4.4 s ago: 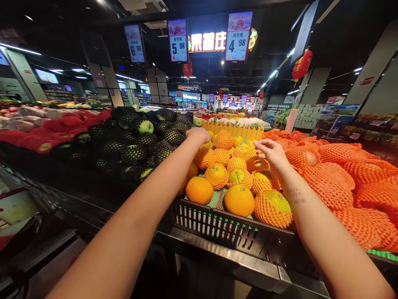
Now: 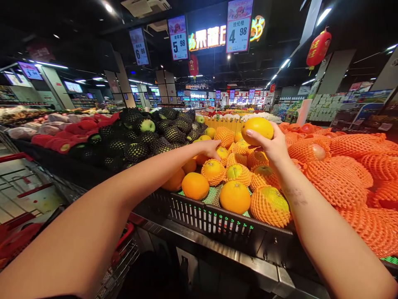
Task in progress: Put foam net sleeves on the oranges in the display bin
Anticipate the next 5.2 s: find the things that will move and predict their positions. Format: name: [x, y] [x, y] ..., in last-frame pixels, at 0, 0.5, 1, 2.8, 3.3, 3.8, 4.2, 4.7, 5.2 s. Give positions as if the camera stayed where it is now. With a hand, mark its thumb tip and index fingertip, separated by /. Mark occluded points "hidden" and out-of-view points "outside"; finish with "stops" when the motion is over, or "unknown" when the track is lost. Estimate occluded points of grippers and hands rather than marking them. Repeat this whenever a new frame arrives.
yellowish orange: [257, 130] [256, 132] [256, 134] [267, 127] [267, 127] [268, 126] [270, 127] stops
orange in foam net: [225, 138] [225, 138] [225, 138] hidden hidden [226, 129] [229, 139] stops
left hand: [219, 162]/[220, 148] [228, 140]/[218, 129] [226, 149]/[228, 135] unknown
right hand: [247, 132]/[257, 122] [245, 134]/[256, 125] [244, 134]/[256, 127] [257, 125]/[268, 124] [256, 125]/[268, 123] [257, 124]/[270, 122] stops

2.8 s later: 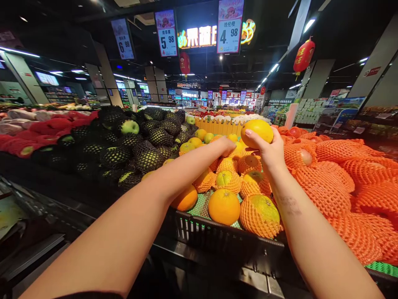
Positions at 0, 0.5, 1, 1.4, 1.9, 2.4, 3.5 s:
orange in foam net: hidden hidden [215, 133] [218, 144] [220, 146] [220, 146] hidden

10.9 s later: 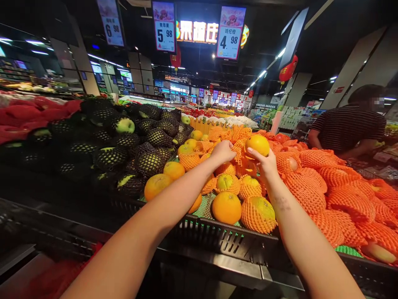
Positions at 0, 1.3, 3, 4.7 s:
yellowish orange: [258, 146] [248, 152] [243, 165] [266, 147]
orange foam net sleeve: [239, 149] [246, 143] [243, 155] [266, 146]
left hand: [234, 156]/[232, 151] [251, 162]/[240, 144] [245, 180]/[246, 157] [235, 202]/[235, 187]
right hand: [249, 149]/[256, 143] [237, 160]/[253, 144] [248, 154]/[250, 157] [269, 137]/[265, 135]

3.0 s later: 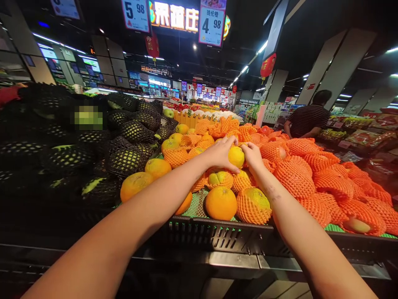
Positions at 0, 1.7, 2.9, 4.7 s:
yellowish orange: [235, 157] [258, 135] [263, 132] [217, 203]
large round orange: [221, 203] [221, 203] [213, 159] [211, 150]
orange foam net sleeve: [234, 146] [258, 134] [262, 131] [214, 205]
left hand: [238, 172]/[237, 148] [231, 196]/[229, 180] [212, 156]/[216, 149] [209, 157]/[209, 143]
right hand: [239, 145]/[241, 148] [262, 124]/[256, 123] [264, 127]/[264, 125] [221, 204]/[216, 201]

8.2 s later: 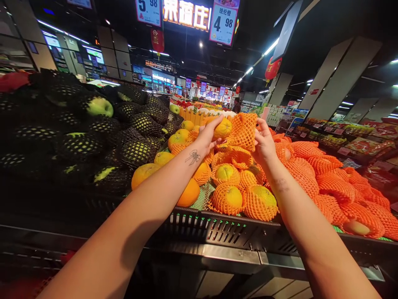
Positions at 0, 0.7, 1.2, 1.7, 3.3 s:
large round orange: hidden [226, 122] [230, 128] [223, 121] [231, 138]
orange foam net sleeve: [243, 132] [242, 133] [241, 133] [232, 117] [231, 138]
right hand: [248, 130]/[252, 123] [239, 144]/[248, 142] [238, 143]/[246, 139] [264, 117]/[259, 126] [242, 138]/[238, 127]

